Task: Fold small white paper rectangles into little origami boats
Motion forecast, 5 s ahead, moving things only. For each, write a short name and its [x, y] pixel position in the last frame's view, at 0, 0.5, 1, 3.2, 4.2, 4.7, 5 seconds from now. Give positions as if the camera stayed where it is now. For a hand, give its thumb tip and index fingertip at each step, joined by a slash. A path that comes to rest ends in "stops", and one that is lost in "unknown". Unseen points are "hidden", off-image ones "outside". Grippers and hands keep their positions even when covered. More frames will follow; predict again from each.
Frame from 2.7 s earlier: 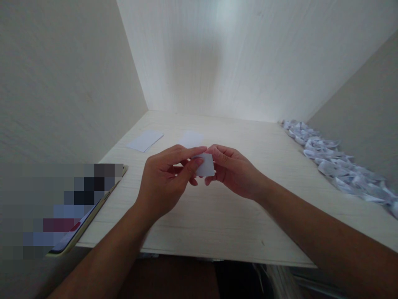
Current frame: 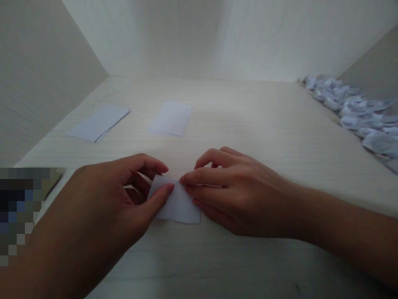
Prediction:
folded white paper: [176, 199] [181, 194] [182, 196] [186, 197] stops
left hand: [174, 185]/[165, 174] [174, 180]/[165, 171] [173, 182]/[170, 179] [169, 199]/[183, 196] unknown
right hand: [195, 197]/[196, 200] [193, 198]/[196, 191] [197, 188]/[194, 195] [192, 202]/[194, 195] [192, 201]/[191, 193] [193, 199]/[194, 195] [192, 200]/[194, 195]

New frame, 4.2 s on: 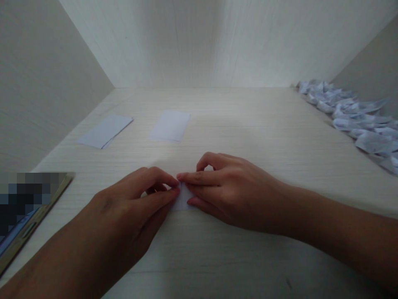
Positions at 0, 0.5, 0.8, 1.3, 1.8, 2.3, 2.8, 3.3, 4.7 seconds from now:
folded white paper: [182, 196] [183, 196] [182, 197] [183, 197] [184, 199] [182, 197] [175, 195] [181, 194] [178, 176]
right hand: [187, 200]/[188, 194] [188, 199]/[191, 195] [188, 199]/[190, 196] [188, 198]/[188, 194] [189, 200]/[185, 195] [181, 235]/[180, 194] [180, 243]/[182, 196] [184, 241]/[175, 194] [166, 168]/[176, 155]

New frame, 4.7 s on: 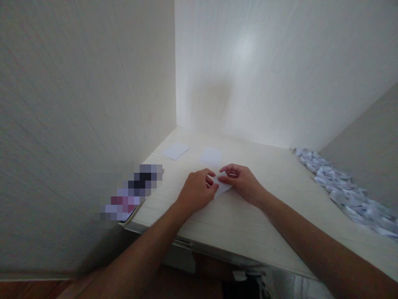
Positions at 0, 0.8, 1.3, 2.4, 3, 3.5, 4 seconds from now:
folded white paper: [220, 184] [223, 195] [223, 192] [224, 194] [223, 192] [222, 192] [220, 191]
left hand: [215, 183]/[215, 176] [217, 187]/[218, 188] [220, 195]/[217, 197] stops
right hand: [218, 178]/[219, 174] [221, 186]/[221, 188] [222, 188]/[221, 183] [221, 185]/[221, 185] [221, 183]/[220, 183] [225, 185]/[223, 188] [223, 188]/[219, 188]

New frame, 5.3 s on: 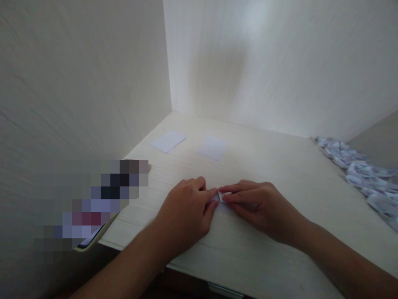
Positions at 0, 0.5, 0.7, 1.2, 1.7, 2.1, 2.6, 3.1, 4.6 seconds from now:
folded white paper: [220, 199] [220, 199] [220, 199] [218, 200] [218, 199] [220, 209] [220, 212] [224, 213] [227, 213]
left hand: [215, 199]/[217, 198] [215, 200]/[217, 200] [215, 200]/[217, 202] [218, 207]/[220, 206] [223, 223]/[223, 207] [225, 219]/[223, 207] [224, 220]/[224, 202] [226, 219]/[224, 207] [237, 232]/[233, 209]
right hand: [230, 201]/[216, 203] [228, 202]/[216, 206] [228, 204]/[215, 204] [226, 203]/[215, 203] [228, 203]/[216, 206] [224, 212]/[214, 204] [226, 210]/[211, 193] [234, 211]/[218, 196] [241, 224]/[226, 212]

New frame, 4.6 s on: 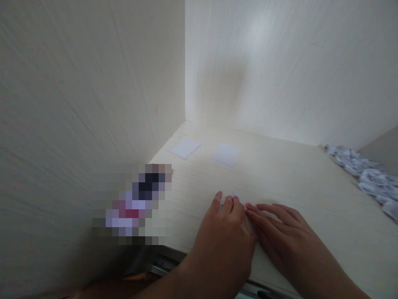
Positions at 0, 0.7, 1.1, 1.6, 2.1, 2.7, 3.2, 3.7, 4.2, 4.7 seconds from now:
folded white paper: [245, 214] [248, 215] [248, 215] [248, 209] [246, 211] [253, 217] [234, 183] [241, 187] stops
left hand: [256, 231]/[250, 211] [260, 237]/[248, 206] [259, 236]/[247, 206] [241, 202]/[238, 209] [238, 203]/[238, 199] [249, 205]/[244, 207] [238, 189]/[232, 167] [245, 191]/[239, 177] [245, 194]/[234, 180] [245, 193]/[231, 182]
right hand: [260, 224]/[244, 214] [263, 226]/[247, 215] [264, 225]/[248, 216] [261, 224]/[248, 215] [261, 226]/[249, 216] [266, 218]/[259, 204] [238, 189]/[235, 176] [245, 192]/[243, 176] [245, 194]/[244, 181] [244, 195]/[246, 185]

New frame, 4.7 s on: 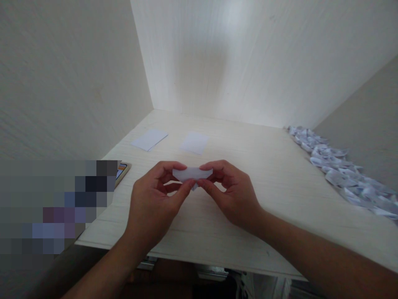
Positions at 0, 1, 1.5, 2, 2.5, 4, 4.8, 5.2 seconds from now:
folded white paper: [193, 175] [193, 179] [194, 179] [194, 178] [194, 183] [195, 188] [200, 179] [206, 185]
left hand: [197, 179]/[185, 169] [197, 181]/[190, 176] [192, 176]/[186, 170] [190, 173]/[186, 169] [199, 180]/[195, 176] [195, 186]/[188, 167] [190, 182]/[187, 177] [193, 196]/[203, 187]
right hand: [198, 180]/[199, 170] [196, 181]/[196, 175] [198, 179]/[198, 171] [202, 174]/[200, 169] [203, 182]/[193, 180] [197, 185]/[197, 175] [210, 172]/[218, 167] [209, 178]/[215, 173]

